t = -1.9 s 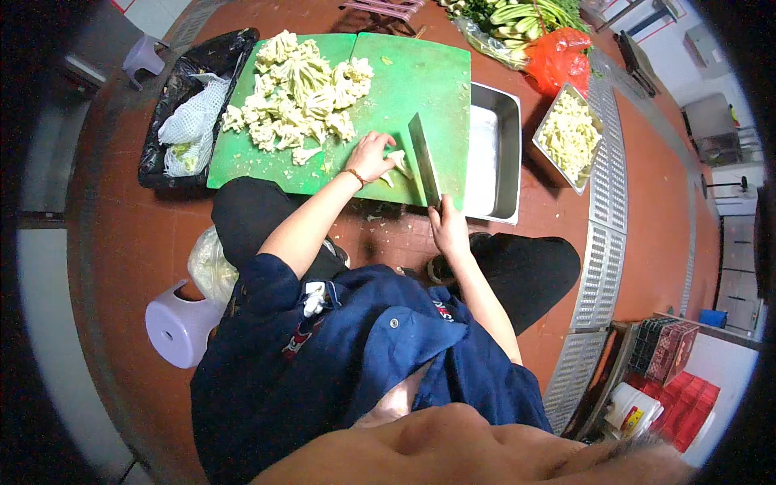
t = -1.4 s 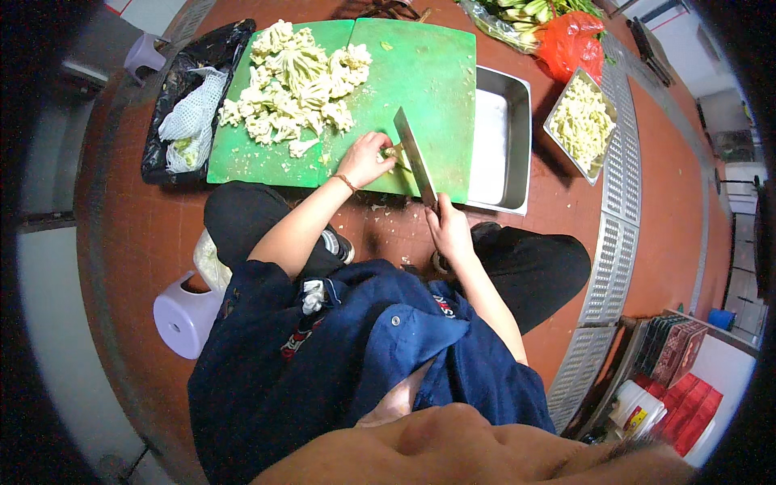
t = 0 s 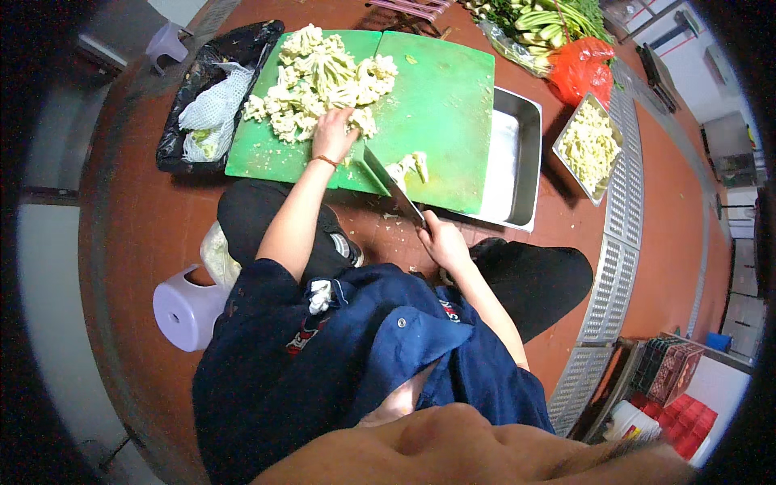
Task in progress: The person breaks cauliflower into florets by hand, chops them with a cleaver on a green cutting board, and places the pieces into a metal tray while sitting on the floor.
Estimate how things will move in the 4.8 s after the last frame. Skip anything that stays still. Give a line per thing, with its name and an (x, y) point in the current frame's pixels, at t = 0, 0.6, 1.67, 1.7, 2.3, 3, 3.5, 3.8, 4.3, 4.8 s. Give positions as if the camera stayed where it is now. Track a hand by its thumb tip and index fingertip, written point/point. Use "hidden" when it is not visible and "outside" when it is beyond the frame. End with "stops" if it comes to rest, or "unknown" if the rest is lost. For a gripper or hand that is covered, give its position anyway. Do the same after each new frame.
steel cleaver: (389, 182) (422, 162) (404, 172) (402, 169) (424, 163) (404, 168) (390, 171) (420, 159) (405, 159) (426, 156)
cauliflower floret: (363, 121) (392, 148) (390, 151) (390, 150) hidden hidden hidden hidden hidden hidden
cauliflower floret: hidden (352, 123) (352, 123) (352, 123) (376, 142) (385, 152) hidden hidden hidden hidden
cauliflower floret: (324, 149) (324, 149) (324, 149) (324, 149) (324, 149) (324, 149) (324, 148) (383, 156) (386, 159) hidden
pile of chopped cauliflower pieces: (410, 167) (443, 146) (433, 141) (433, 141) (443, 143) (435, 141) (435, 141) (435, 141) (435, 141) (450, 141)
left hand: (355, 130)/(350, 111) (388, 152)/(383, 142) (381, 160)/(378, 152) (380, 160)/(378, 151) (378, 148)/(378, 135) (389, 156)/(380, 152) (323, 149)/(313, 143) (378, 157)/(375, 147) (380, 156)/(377, 150) (353, 152)/(344, 142)
right hand: (422, 228)/(428, 219) (436, 217)/(444, 208) (428, 222)/(435, 217) (428, 221)/(434, 216) (436, 207)/(445, 205) (420, 218)/(430, 213) (416, 215)/(425, 210) (434, 210)/(444, 206) (420, 205)/(429, 200) (438, 201)/(447, 200)

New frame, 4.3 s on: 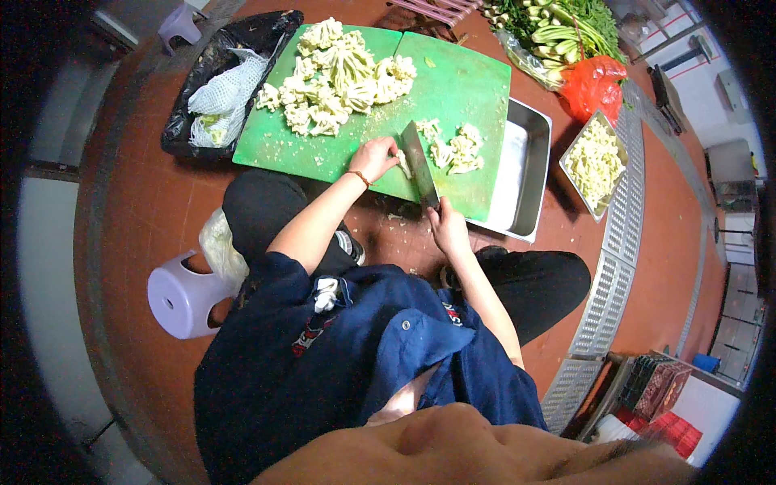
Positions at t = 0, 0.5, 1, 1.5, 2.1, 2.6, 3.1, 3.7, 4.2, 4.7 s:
steel cleaver: (420, 162) (440, 161) (432, 163) (434, 166) (426, 177) (427, 170) (412, 165) (436, 165) (411, 179) (416, 169)
cauliflower floret: hidden (368, 127) (397, 148) (403, 143) (403, 145) (392, 149) (390, 150) hidden hidden hidden
cauliflower floret: hidden (345, 120) (349, 137) (349, 137) (349, 137) (349, 137) (349, 137) (387, 159) (395, 161) (402, 158)
left hand: (394, 157)/(391, 150) (367, 149)/(358, 139) (394, 156)/(401, 135) (398, 153)/(396, 129) (404, 153)/(398, 143) (383, 152)/(384, 139) (386, 154)/(387, 140) (379, 148)/(380, 140) (388, 155)/(382, 149) (391, 153)/(388, 145)
right hand: (430, 209)/(439, 205) (448, 207)/(456, 206) (442, 213)/(452, 212) (445, 217)/(455, 216) (434, 229)/(443, 225) (436, 221)/(446, 219) (427, 209)/(436, 206) (443, 210)/(453, 210) (423, 230)/(433, 226) (429, 224)/(440, 221)

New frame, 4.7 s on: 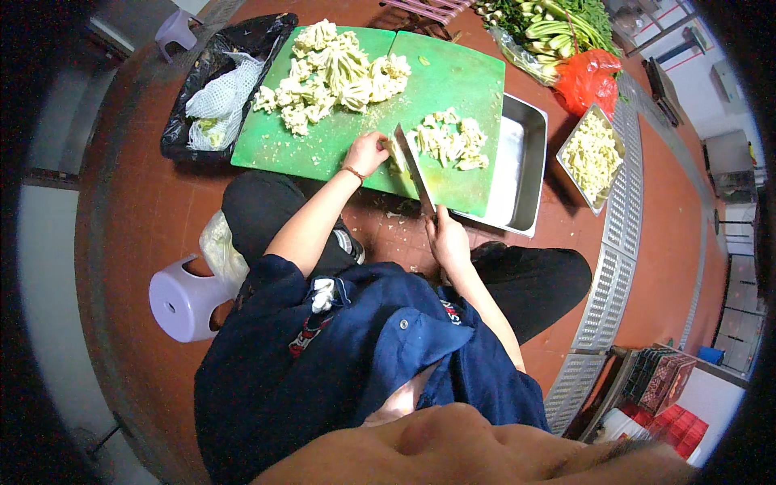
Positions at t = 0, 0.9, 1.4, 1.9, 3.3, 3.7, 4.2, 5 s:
steel cleaver: (412, 166) (386, 168) (438, 155) (415, 167) (423, 165) (412, 173) (408, 173) (403, 171)
cauliflower floret: (354, 97) (356, 92) (385, 128) (391, 132) (391, 150) (389, 151) stops
left hand: (388, 151)/(384, 143) (351, 102)/(343, 86) (378, 133)/(372, 113) (390, 147)/(381, 130) (390, 151)/(386, 139) (390, 154)/(388, 141) (381, 153)/(376, 140) (376, 149)/(375, 141)
right hand: (427, 220)/(438, 217) (414, 211)/(424, 207) (447, 201)/(454, 201) (434, 224)/(440, 217) (431, 211)/(441, 211) (423, 223)/(434, 216) stops

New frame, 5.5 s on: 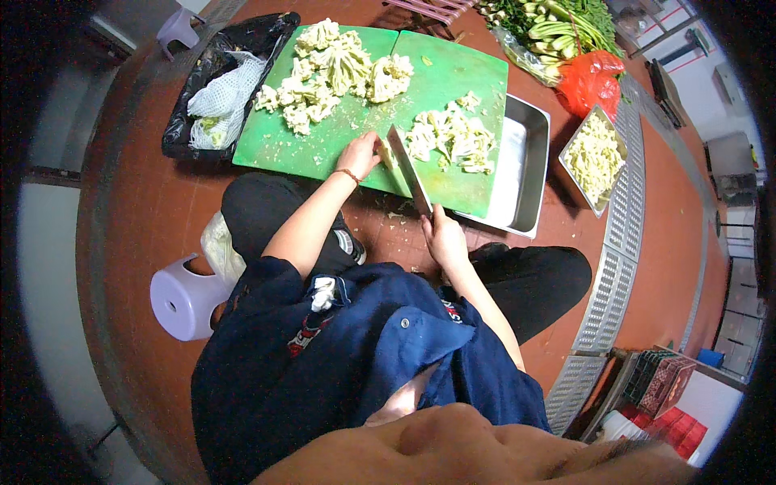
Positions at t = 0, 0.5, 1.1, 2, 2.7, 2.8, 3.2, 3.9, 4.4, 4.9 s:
steel cleaver: (407, 167) (410, 160) (409, 162) (412, 160) (426, 163) (429, 166) (432, 167) (406, 174) stops
cauliflower floret: hidden hidden hidden (360, 117) (391, 157) (394, 159) (386, 160) (383, 153) (384, 154) (383, 147)
left hand: (380, 155)/(376, 143) (361, 145)/(360, 133) (380, 151)/(371, 152) (357, 140)/(358, 129) (381, 152)/(402, 141) (382, 156)/(397, 143) (378, 149)/(377, 144) stops
right hand: (424, 219)/(434, 216) (422, 208)/(433, 207) (422, 212)/(433, 211) (425, 204)/(435, 202) (436, 212)/(446, 211) (438, 212)/(449, 211) (440, 212)/(450, 212) (424, 226)/(435, 222) (420, 212)/(430, 209) (429, 220)/(439, 217)

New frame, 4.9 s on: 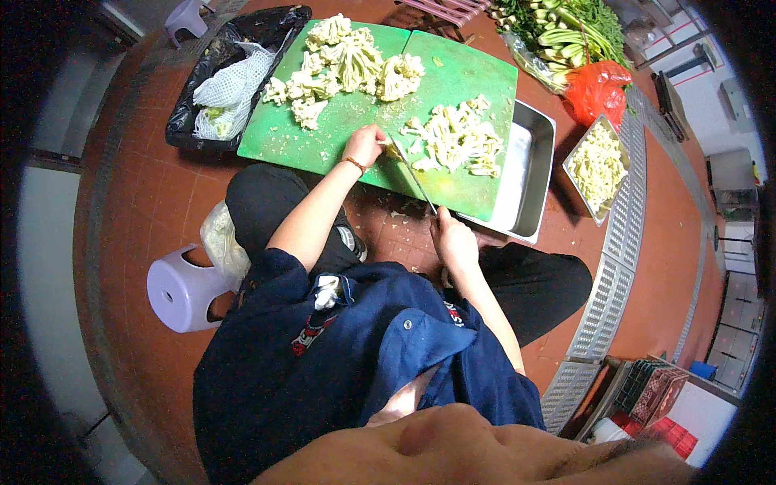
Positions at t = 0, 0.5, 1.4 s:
steel cleaver: (411, 171) (413, 168) (502, 148)
pile of chopped cauliflower pieces: (458, 138) (458, 138) (524, 142)
left hand: (381, 145)/(380, 139) (384, 147)/(381, 140) (376, 106)/(374, 101)
right hand: (434, 222)/(443, 219) (434, 211)/(441, 209) (499, 183)/(505, 184)

